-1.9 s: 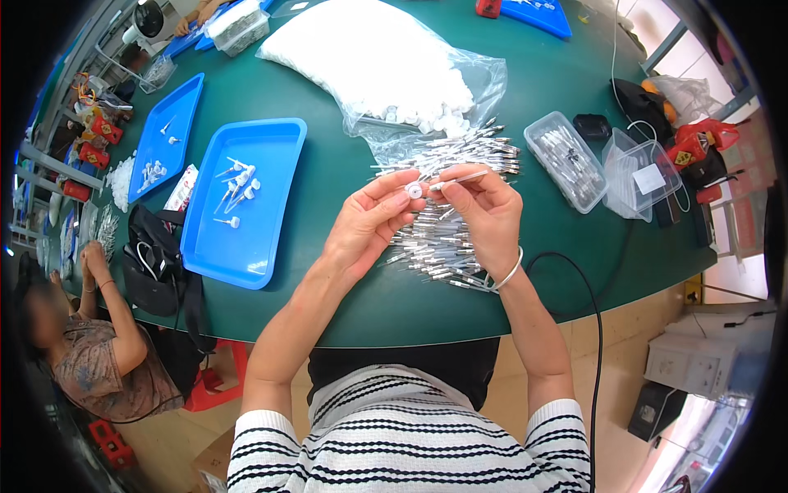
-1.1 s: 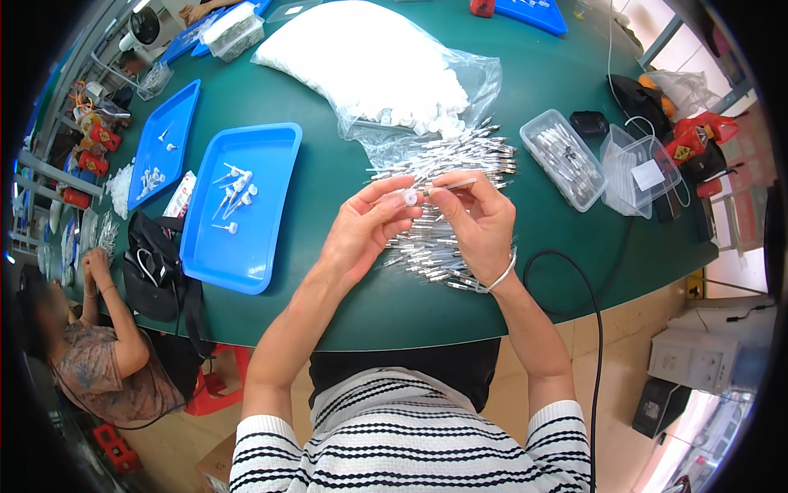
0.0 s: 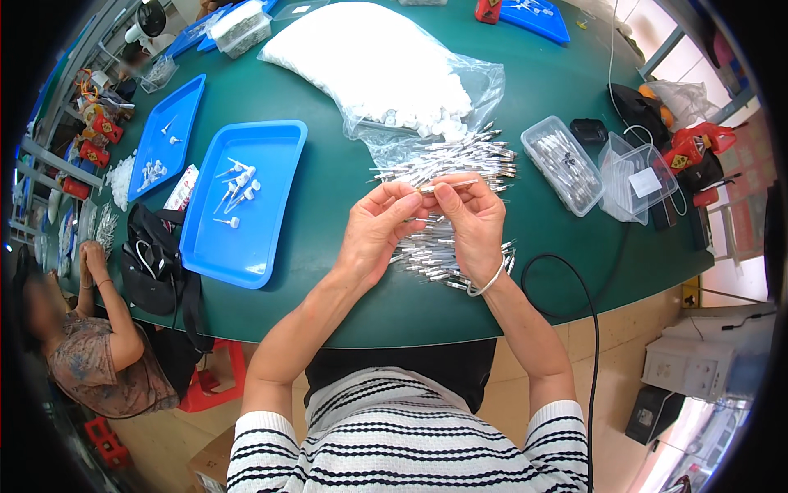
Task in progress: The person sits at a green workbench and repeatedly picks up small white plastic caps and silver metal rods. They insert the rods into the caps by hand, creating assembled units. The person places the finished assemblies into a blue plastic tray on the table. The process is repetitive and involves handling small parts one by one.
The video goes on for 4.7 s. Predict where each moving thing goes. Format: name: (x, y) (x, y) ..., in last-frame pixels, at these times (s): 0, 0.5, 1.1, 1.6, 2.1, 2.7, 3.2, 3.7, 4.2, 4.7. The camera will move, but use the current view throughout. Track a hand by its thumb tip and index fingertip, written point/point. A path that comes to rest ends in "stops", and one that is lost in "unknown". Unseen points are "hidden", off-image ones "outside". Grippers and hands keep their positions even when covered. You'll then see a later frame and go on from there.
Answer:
silver metal rod: (451, 185) (450, 185) (450, 185) (454, 185) (449, 190) (446, 193) (444, 196) stops
left hand: (413, 196)/(414, 194) (410, 196)/(410, 191) (407, 194)/(409, 192) (397, 191)/(407, 184) stops
right hand: (442, 188)/(439, 183) (443, 186)/(440, 182) (445, 186)/(439, 183) (446, 187)/(445, 180) (438, 196)/(437, 190) (432, 198)/(436, 192) (431, 200)/(434, 193) stops

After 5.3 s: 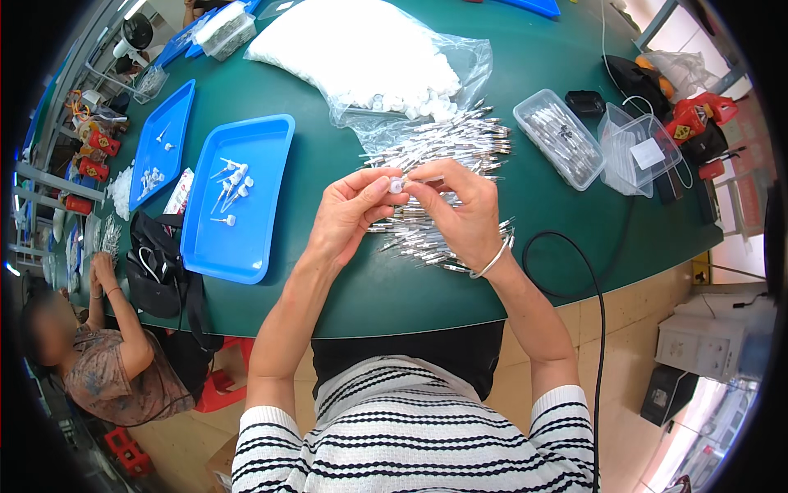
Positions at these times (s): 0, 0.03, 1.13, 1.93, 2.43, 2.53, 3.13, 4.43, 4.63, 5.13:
left hand: (382, 178)/(395, 172) (382, 178)/(395, 172) (388, 183)/(393, 169) (390, 190)/(396, 176) (398, 199)/(394, 181) (401, 203)/(398, 183) (399, 203)/(399, 183) (389, 189)/(383, 190) (390, 189)/(391, 190) (387, 186)/(384, 181)
right hand: (411, 188)/(417, 178) (411, 188)/(417, 178) (415, 193)/(418, 189) (410, 193)/(416, 193) (411, 196)/(414, 194) (411, 197)/(416, 196) (407, 199)/(402, 197) (411, 193)/(418, 185) (414, 196)/(419, 187) (410, 202)/(416, 194)

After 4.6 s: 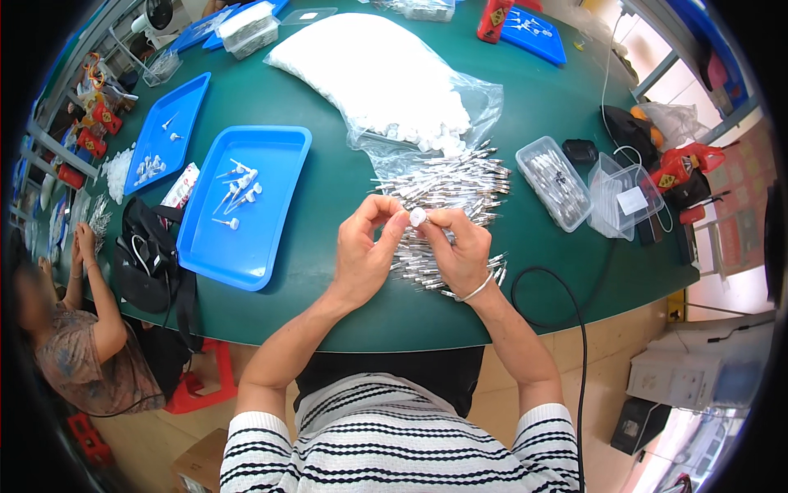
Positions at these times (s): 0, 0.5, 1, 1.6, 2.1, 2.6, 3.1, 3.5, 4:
white plastic cap: (417, 217) (416, 223) (412, 228) (418, 223) (419, 226) (417, 227) (416, 227) (371, 209) (238, 190)
silver metal rod: hidden hidden hidden hidden hidden hidden hidden (381, 227) (250, 179)
left hand: (405, 216)/(404, 217) (404, 213)/(400, 208) (400, 216)/(399, 210) (398, 208)/(396, 204) (403, 214)/(406, 220) (403, 212)/(406, 220) (407, 213)/(414, 220) (370, 188)/(377, 194) (251, 185)/(244, 178)
right hand: (422, 224)/(429, 217) (419, 230)/(427, 223) (418, 233)/(423, 226) (424, 229)/(430, 222) (425, 229)/(433, 224) (423, 229)/(431, 223) (425, 226)/(430, 220) (447, 205)/(457, 186) (523, 271)/(519, 265)

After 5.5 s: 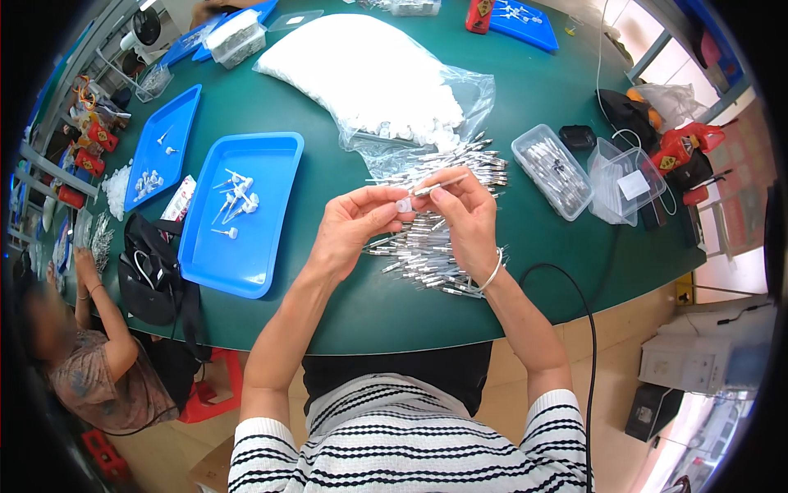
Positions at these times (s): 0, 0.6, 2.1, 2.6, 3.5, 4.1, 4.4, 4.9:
silver metal rod: (441, 184) (446, 189) (440, 198) (438, 201) stops
right hand: (436, 191)/(432, 182) (438, 196)/(435, 186) (427, 205)/(430, 196) (424, 207)/(430, 199) stops

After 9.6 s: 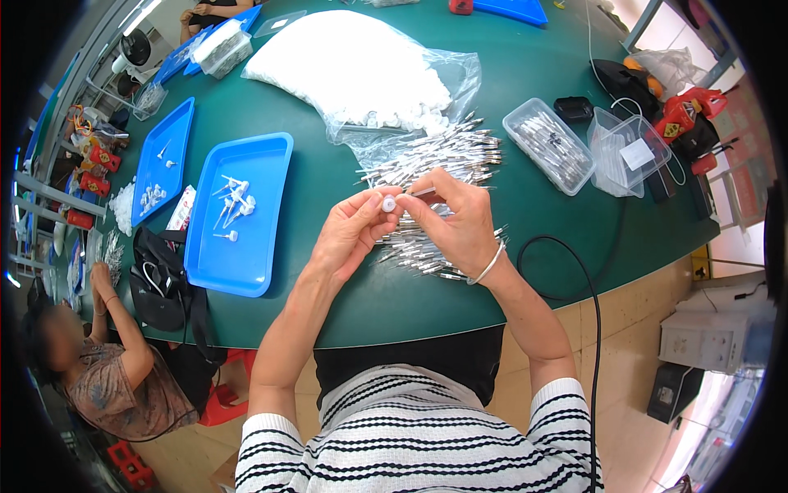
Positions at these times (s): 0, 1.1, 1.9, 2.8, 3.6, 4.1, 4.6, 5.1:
white plastic cap: (388, 203) (389, 205) (390, 204) (389, 200) (391, 206) (395, 213) (397, 211) (403, 218)
silver metal rod: (419, 192) (418, 195) (415, 197) (402, 203) (403, 207) hidden hidden hidden
left hand: (376, 193)/(396, 189) (379, 194)/(397, 190) (379, 196)/(395, 191) (387, 207)/(387, 182) (388, 215)/(386, 197) (393, 228)/(388, 211) (395, 222)/(389, 204) (399, 230)/(394, 214)
right hand: (403, 200)/(416, 195) (405, 200)/(415, 195) (404, 205)/(410, 197) (406, 208)/(405, 203) (405, 210)/(409, 210) (406, 218)/(408, 222) (408, 212)/(401, 216) (408, 215)/(401, 227)

